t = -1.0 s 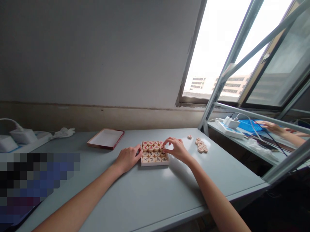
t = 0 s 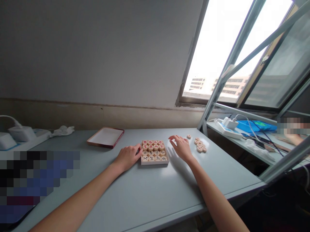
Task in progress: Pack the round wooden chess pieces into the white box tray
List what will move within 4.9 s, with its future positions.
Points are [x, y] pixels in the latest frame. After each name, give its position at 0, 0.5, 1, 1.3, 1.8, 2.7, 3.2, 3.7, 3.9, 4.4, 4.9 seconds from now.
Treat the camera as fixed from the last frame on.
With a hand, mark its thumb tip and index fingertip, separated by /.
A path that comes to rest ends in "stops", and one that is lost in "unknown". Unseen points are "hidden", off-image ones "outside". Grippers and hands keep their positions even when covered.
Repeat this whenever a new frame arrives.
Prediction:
round wooden chess piece: [189, 137] [187, 136] [146, 148] [147, 148] [146, 151] stops
round wooden chess piece: hidden hidden hidden hidden hidden [190, 140] [179, 142] [151, 151] stops
right hand: [171, 140]/[169, 138] [186, 136]/[182, 136] [145, 151]/[143, 150] [146, 150]/[143, 140] [146, 153]/[147, 146] [192, 140]/[189, 137] [179, 140]/[179, 141] [152, 153]/[151, 150] [153, 153]/[154, 151] [159, 149]/[159, 150] [192, 144]/[192, 145]

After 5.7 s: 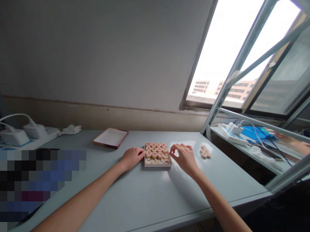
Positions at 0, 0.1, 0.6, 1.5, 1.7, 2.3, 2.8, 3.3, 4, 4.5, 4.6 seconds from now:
round wooden chess piece: hidden hidden [203, 154] [166, 155] stops
round wooden chess piece: hidden hidden hidden hidden hidden hidden hidden [200, 153] [191, 157] [150, 159] [149, 159]
right hand: [171, 151]/[173, 152] [185, 150]/[186, 149] [204, 155]/[204, 156] [168, 154]/[167, 154] [169, 154]/[168, 155] [201, 155]/[200, 148] [199, 201]/[185, 186] [198, 152]/[197, 153] [191, 157]/[193, 156] [151, 162]/[152, 158] [150, 162]/[152, 158]

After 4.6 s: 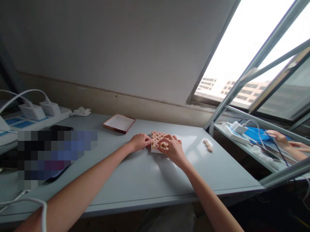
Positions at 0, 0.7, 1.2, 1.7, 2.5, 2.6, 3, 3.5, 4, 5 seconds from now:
round wooden chess piece: [210, 149] [210, 149] [196, 148] [164, 145] [161, 146] stops
round wooden chess piece: [209, 145] [209, 145] [209, 145] [209, 145] [209, 144] [206, 144] [172, 145] [168, 147] stops
round wooden chess piece: [206, 141] [206, 141] [206, 141] [206, 141] [206, 141] [206, 141] [206, 141] [206, 141] [204, 141] [173, 148]
right hand: [157, 147]/[158, 145] [187, 140]/[186, 138] [194, 148]/[195, 148] [163, 147]/[164, 144] [208, 144]/[209, 145] [204, 143]/[205, 144] [171, 149]/[170, 145] [175, 145]/[173, 144] [203, 142]/[199, 141] [172, 148]/[170, 146]

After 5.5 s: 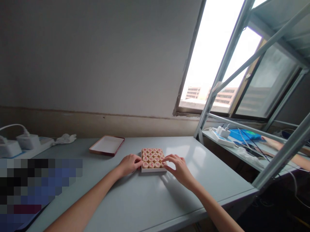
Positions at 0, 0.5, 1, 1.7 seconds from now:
red and orange box lid: [107, 146] [107, 146] [120, 137] [153, 155]
left hand: [143, 161]/[138, 169] [139, 153]/[138, 159] [127, 140]/[128, 142] [148, 153]/[147, 146]
right hand: [164, 164]/[162, 163] [198, 132]/[205, 119] [167, 179]/[161, 177] [159, 155]/[158, 147]

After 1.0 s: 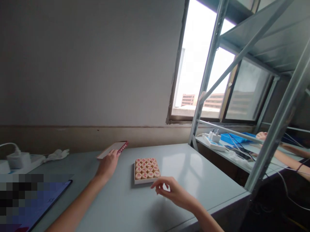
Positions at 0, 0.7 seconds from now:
red and orange box lid: [113, 150] [145, 166]
left hand: [120, 153]/[121, 155] [142, 164]/[140, 157]
right hand: [158, 190]/[152, 189] [152, 166]/[151, 157]

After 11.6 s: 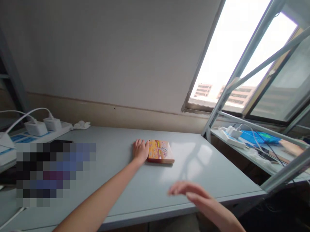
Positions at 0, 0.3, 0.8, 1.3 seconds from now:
red and orange box lid: [160, 151] [159, 152] [150, 116] [120, 132]
left hand: [148, 142]/[146, 142] [151, 143]/[150, 142] [151, 123]/[147, 108] [137, 135]/[140, 134]

